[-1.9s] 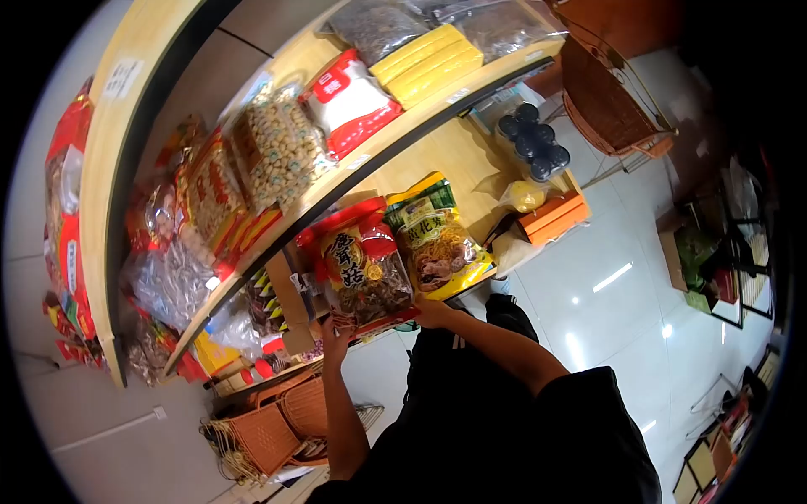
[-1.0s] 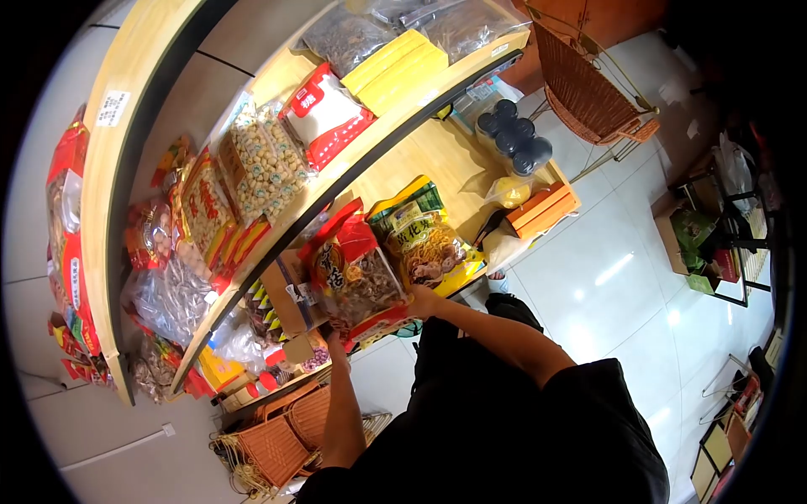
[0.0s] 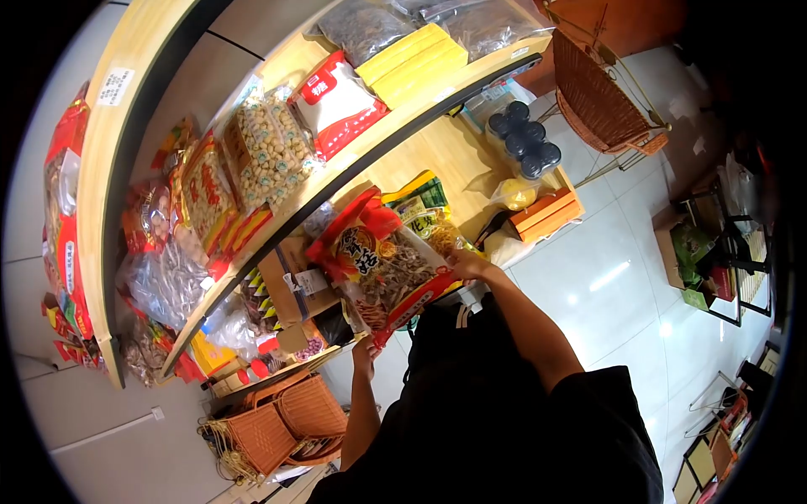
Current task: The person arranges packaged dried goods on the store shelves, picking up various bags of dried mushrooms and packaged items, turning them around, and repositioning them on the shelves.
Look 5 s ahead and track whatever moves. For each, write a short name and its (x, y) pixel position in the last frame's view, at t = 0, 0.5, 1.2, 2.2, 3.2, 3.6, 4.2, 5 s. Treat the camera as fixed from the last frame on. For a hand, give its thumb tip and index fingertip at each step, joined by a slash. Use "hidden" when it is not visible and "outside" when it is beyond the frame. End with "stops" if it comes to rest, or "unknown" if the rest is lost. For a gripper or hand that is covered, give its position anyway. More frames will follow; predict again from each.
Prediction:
red and yellow bag of dried mushrooms: (377, 266) (378, 265) (380, 267) (382, 268) (381, 271) (390, 267) (425, 282) (325, 316)
left hand: (366, 334)/(372, 333) (359, 312)/(361, 315) (359, 319)/(363, 317) (386, 312)/(391, 316) (381, 315)/(380, 309) (385, 324)/(383, 316) (404, 355)/(403, 349) (338, 424)/(330, 407)
right hand: (447, 275)/(450, 268) (434, 270)/(445, 255) (444, 261)/(447, 259) (432, 282)/(439, 261) (427, 297)/(431, 292) (446, 313)/(443, 300) (478, 372)/(479, 357) (442, 431)/(441, 421)

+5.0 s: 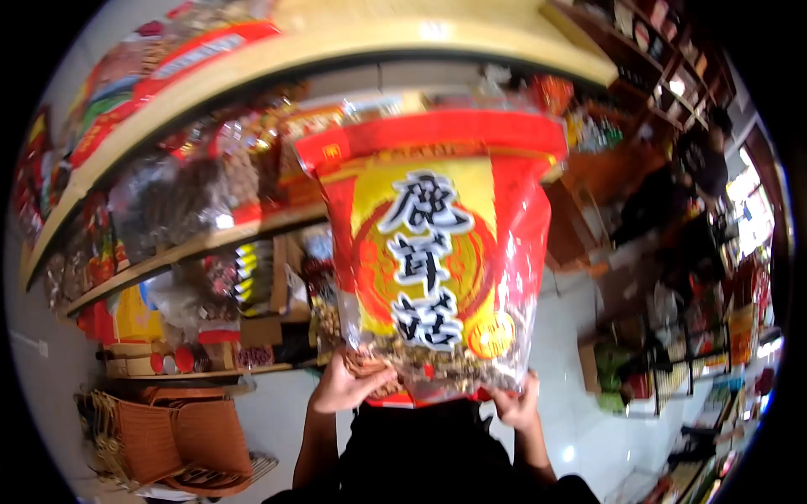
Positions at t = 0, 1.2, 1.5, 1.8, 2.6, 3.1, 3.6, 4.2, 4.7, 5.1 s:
red and yellow bag of dried mushrooms: (430, 258) outside outside outside outside outside outside (321, 17) (362, 7) outside
left hand: (389, 373)/(383, 355) outside outside outside outside outside outside outside outside outside
right hand: (484, 387)/(487, 374) (426, 1)/(452, 25) outside/(436, 8) outside/(427, 5) outside outside/(428, 0) outside/(426, 8) outside outside/(422, 3) outside/(426, 3)

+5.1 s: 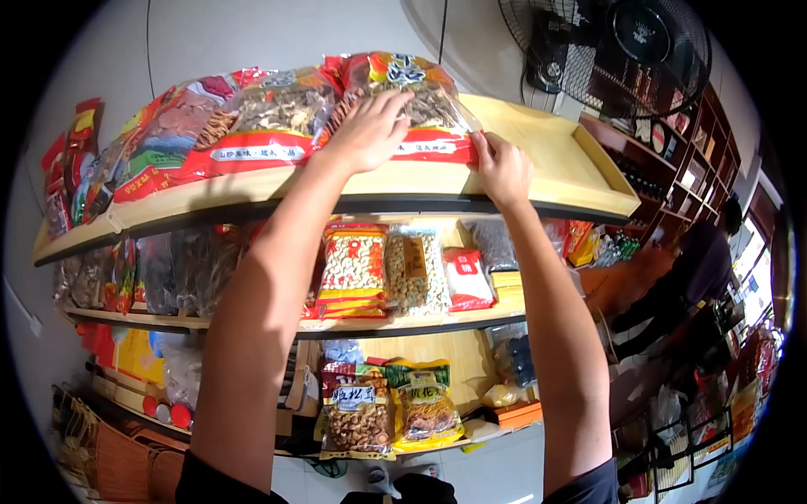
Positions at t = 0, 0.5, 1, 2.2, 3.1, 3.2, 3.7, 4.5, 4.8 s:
red and yellow bag of dried mushrooms: (403, 106) (409, 108) (410, 107) (465, 111) stops
maroon and green Agaricus blazei bag: (356, 409) (356, 409) (356, 409) (349, 412) (346, 432) (346, 434) (355, 436) (366, 455) (344, 438)
left hand: (410, 116)/(408, 90) (420, 115)/(417, 94) (412, 130)/(414, 105) (335, 447)/(321, 443) (319, 467)/(319, 462) (321, 470)/(321, 465) (329, 475)/(333, 474) (350, 463)/(362, 463) (326, 455)/(327, 444)
right hand: (476, 132)/(481, 147) (484, 128)/(491, 137) (481, 130)/(489, 135) (406, 465)/(403, 464) (380, 463)/(378, 471) (379, 462)/(375, 472) (374, 464)/(372, 464) (387, 498)/(397, 495) (383, 497)/(388, 488)

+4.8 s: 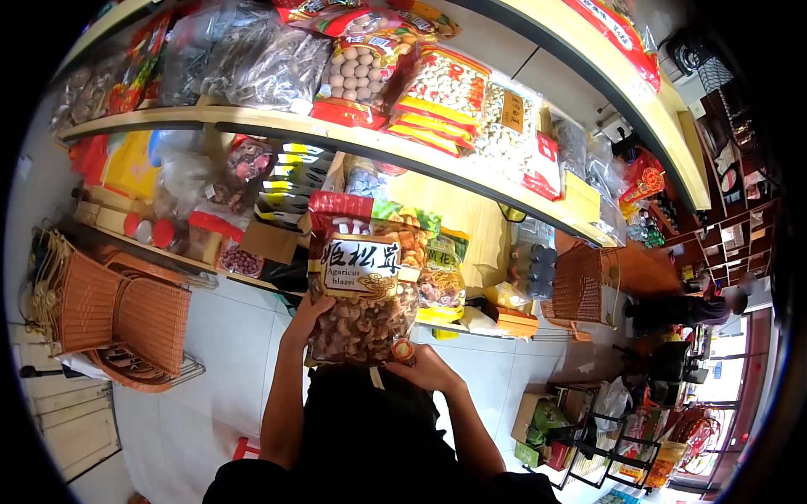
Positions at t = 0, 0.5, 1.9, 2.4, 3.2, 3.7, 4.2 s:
maroon and green Agaricus blazei bag: (364, 280) (366, 275) (356, 316) (385, 328) (444, 336) (520, 348) (561, 350)
left hand: (333, 297)/(334, 284) (332, 331)/(315, 286) (317, 366)/(308, 324) (344, 380)/(337, 335) (445, 372)/(429, 330) (553, 408)/(548, 346) (586, 408)/(592, 354)
right hand: (388, 366)/(392, 356) (408, 358)/(398, 316) (393, 374)/(394, 346) (420, 402)/(426, 366) (498, 403)/(493, 363) (557, 409)/(544, 377) (588, 415)/(583, 381)

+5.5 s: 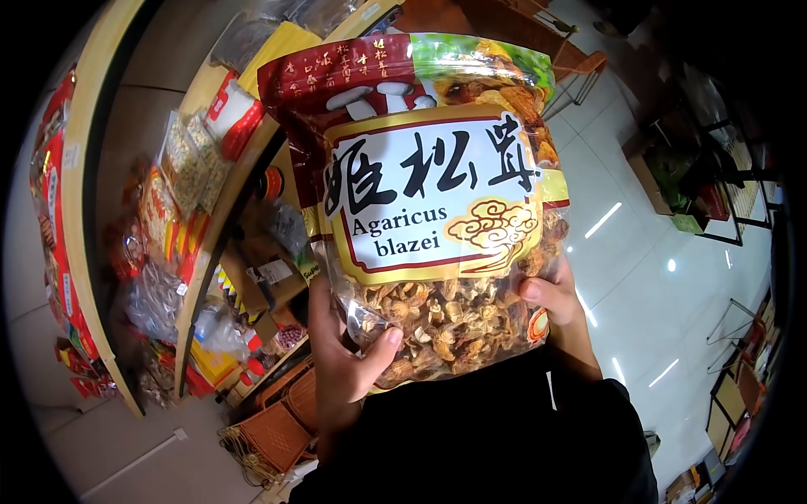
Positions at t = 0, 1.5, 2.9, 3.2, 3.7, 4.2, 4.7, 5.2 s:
maroon and green Agaricus blazei bag: (426, 208) (432, 207) (391, 227) (391, 231) (406, 228) (395, 244) (384, 255) (382, 219)
left hand: (398, 328)/(347, 257) (408, 317)/(368, 256) (371, 305)/(365, 265) (364, 312)/(368, 271) (307, 291)/(347, 245) (285, 382)/(302, 327) (274, 366)/(291, 312) (313, 282)/(334, 243)
right hand: (522, 288)/(514, 212) (508, 273)/(501, 206) (484, 261)/(471, 196) (489, 254)/(476, 194) (490, 264)/(478, 199) (504, 297)/(481, 206) (483, 316)/(456, 219) (460, 259)/(450, 200)

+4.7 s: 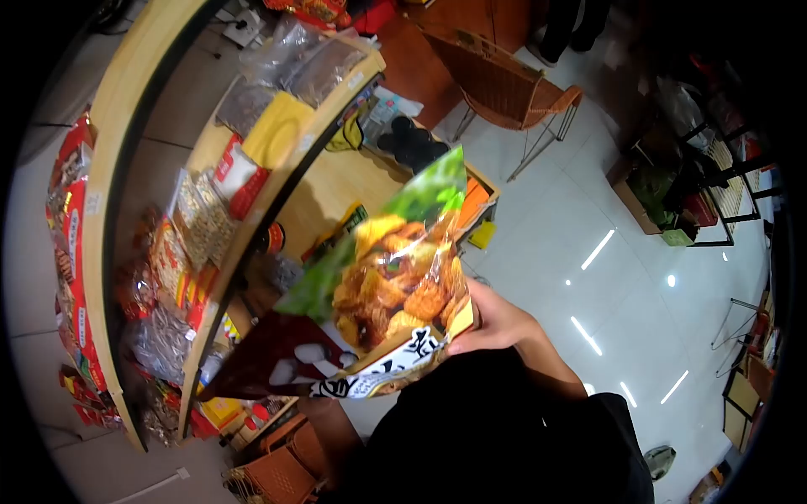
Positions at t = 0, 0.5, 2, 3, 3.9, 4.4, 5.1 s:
maroon and green Agaricus blazei bag: (366, 309) (366, 278) (399, 256) (71, 147) (96, 98) (99, 99) (128, 31)
left hand: (278, 401)/(292, 356) (310, 332)/(328, 299) (408, 338)/(378, 303) (98, 267)/(50, 233) (83, 160)/(71, 153) (78, 148)/(69, 139) (215, 254)/(206, 244)
right hand: (449, 355)/(423, 276) (429, 310)/(421, 259) (438, 276)/(447, 231) (101, 73)/(114, 23) (115, 44)/(117, 29) (118, 47)/(127, 23) (119, 22)/(129, 9)

